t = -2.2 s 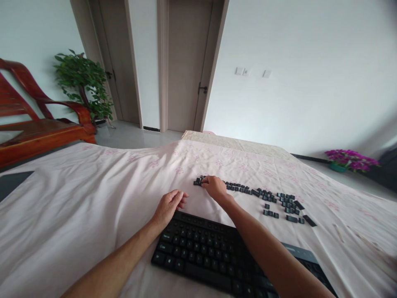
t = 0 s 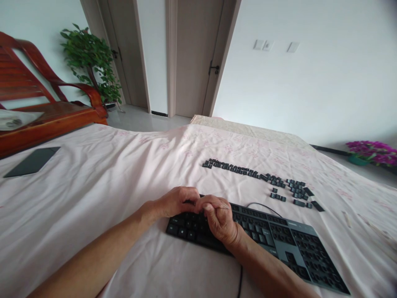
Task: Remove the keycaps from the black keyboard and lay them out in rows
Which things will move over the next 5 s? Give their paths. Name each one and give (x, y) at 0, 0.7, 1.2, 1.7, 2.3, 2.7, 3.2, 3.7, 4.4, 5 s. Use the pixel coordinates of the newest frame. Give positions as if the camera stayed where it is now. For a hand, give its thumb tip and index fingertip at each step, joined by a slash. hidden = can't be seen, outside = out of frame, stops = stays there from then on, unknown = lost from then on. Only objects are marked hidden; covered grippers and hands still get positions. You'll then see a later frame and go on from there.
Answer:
wire keycap puller: (211, 208) (212, 194) (207, 185) (212, 181) (219, 176) (223, 173) (210, 200) (205, 206) (211, 209) (213, 193)
black keycap: hidden (198, 194) (199, 193) (217, 167) stops
left hand: (200, 209)/(198, 211) (199, 198)/(200, 182) (199, 196)/(198, 179) (192, 182)/(194, 178) (193, 182)/(196, 181) (197, 186)/(201, 187) (202, 200)/(201, 205) (201, 213)/(198, 211) (206, 213)/(200, 213) (203, 202)/(205, 186)
right hand: (205, 202)/(197, 211) (213, 188)/(204, 185) (203, 190)/(202, 191) (220, 166)/(219, 167) (218, 164)/(218, 165) (225, 160)/(215, 174) (206, 192)/(199, 202) (197, 200)/(191, 207) (209, 203)/(201, 216) (211, 192)/(203, 188)

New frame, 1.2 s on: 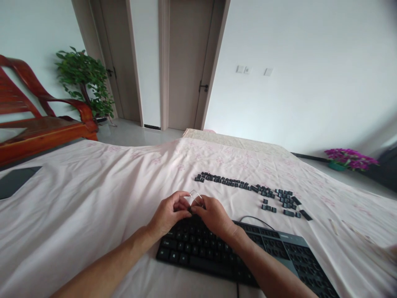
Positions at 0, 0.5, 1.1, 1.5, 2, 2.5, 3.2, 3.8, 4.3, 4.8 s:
wire keycap puller: (199, 200) (204, 196) (209, 191) (213, 188) (201, 217) (196, 224) (203, 227) (204, 210) (202, 205) hidden
black keycap: (190, 209) (209, 180) stops
black keycap: hidden hidden hidden hidden hidden hidden hidden (195, 216) (192, 213) (212, 182)
left hand: (191, 213)/(190, 195) (184, 198)/(186, 194) (184, 198)/(187, 197) (188, 202)/(193, 204) (194, 218)/(193, 223) (193, 232)/(190, 230) (198, 231)/(192, 233) (195, 220)/(197, 202) (192, 218)/(193, 191) (190, 213)/(196, 194)
right hand: (195, 207)/(194, 207) (212, 180)/(211, 181) (210, 178)/(210, 179) (215, 175)/(206, 189) (197, 209)/(191, 220) (188, 219)/(182, 226) (200, 221)/(192, 235) (202, 209)/(194, 204) (197, 212)/(196, 210) (215, 182)/(214, 181)

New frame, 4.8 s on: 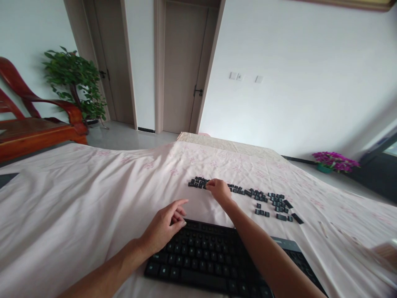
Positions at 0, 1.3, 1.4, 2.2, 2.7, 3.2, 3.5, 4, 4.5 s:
black keyboard: (231, 261) (237, 272) (237, 273) (235, 269) (233, 267) stops
wire keycap puller: hidden (205, 225) (201, 227) (208, 241) (192, 229) (200, 211) (206, 205) (213, 195) (220, 188)
black keycap: hidden hidden hidden hidden (187, 225) (191, 216) (210, 189) stops
left hand: (181, 221)/(188, 201) (184, 233)/(193, 230) (185, 235)/(191, 235) (195, 239)/(194, 240) (190, 231)/(191, 211) (188, 229)/(188, 197) (186, 226)/(194, 208) (186, 226)/(195, 214) (186, 228)/(195, 218)
right hand: (208, 186)/(208, 186) (199, 217)/(192, 230) (194, 222)/(189, 236) (202, 237)/(196, 248) (193, 226)/(186, 221) (197, 213)/(196, 213) (213, 189)/(212, 189) (212, 188)/(211, 188) (218, 179)/(212, 188)

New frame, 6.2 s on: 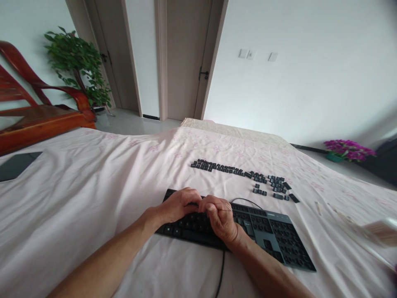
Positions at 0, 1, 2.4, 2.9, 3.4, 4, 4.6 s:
wire keycap puller: (214, 209) (221, 173) (221, 193) (210, 203) (214, 206) (225, 210) (207, 199)
left hand: (202, 208)/(203, 211) (195, 199)/(201, 183) (194, 204)/(205, 203) (201, 206)/(203, 207) (205, 213)/(209, 212) (206, 207)/(209, 204) (202, 198)/(200, 184)
right hand: (208, 203)/(201, 213) (216, 175)/(216, 179) (217, 185)/(211, 193) (200, 204)/(199, 210) (204, 204)/(202, 213) (215, 205)/(206, 209) (206, 197)/(204, 197)

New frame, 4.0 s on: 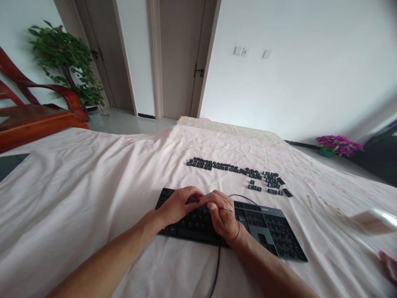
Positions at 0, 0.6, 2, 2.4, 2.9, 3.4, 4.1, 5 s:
wire keycap puller: (220, 207) (202, 196) hidden hidden (215, 188) (211, 198) (218, 206) (207, 199)
black keycap: hidden (196, 195) (215, 170) stops
left hand: (201, 204)/(204, 201) (197, 196)/(195, 182) (196, 198)/(202, 197) (196, 199)/(202, 197) (197, 203)/(203, 200) (200, 207)/(203, 210) (211, 210)/(205, 214) (202, 200)/(203, 184)
right hand: (210, 202)/(200, 206) (201, 194)/(199, 194) (219, 169)/(218, 170) (219, 164)/(219, 169) (213, 180)/(206, 190) (205, 197)/(202, 211) (213, 203)/(208, 215) (207, 199)/(204, 198)

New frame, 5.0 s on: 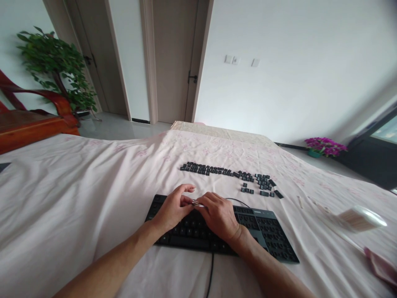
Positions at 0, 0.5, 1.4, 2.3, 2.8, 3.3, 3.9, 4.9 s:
wire keycap puller: (198, 204) (218, 181) hidden (223, 195) (224, 199) (224, 200) (225, 197) (220, 199)
black keycap: (192, 203) (208, 184) (212, 174) stops
left hand: (194, 205)/(195, 189) (192, 207)/(198, 194) (191, 208)/(200, 202) (195, 208)/(201, 207) (193, 205)/(199, 205) (198, 209)/(199, 203) (198, 207)/(198, 203) (182, 196)/(182, 199)
right hand: (199, 204)/(197, 204) (212, 184)/(210, 185) (215, 173)/(214, 173) (227, 179)/(215, 191) (230, 183)/(217, 191) (231, 184)/(218, 191) (230, 184)/(217, 191) (223, 187)/(214, 195)

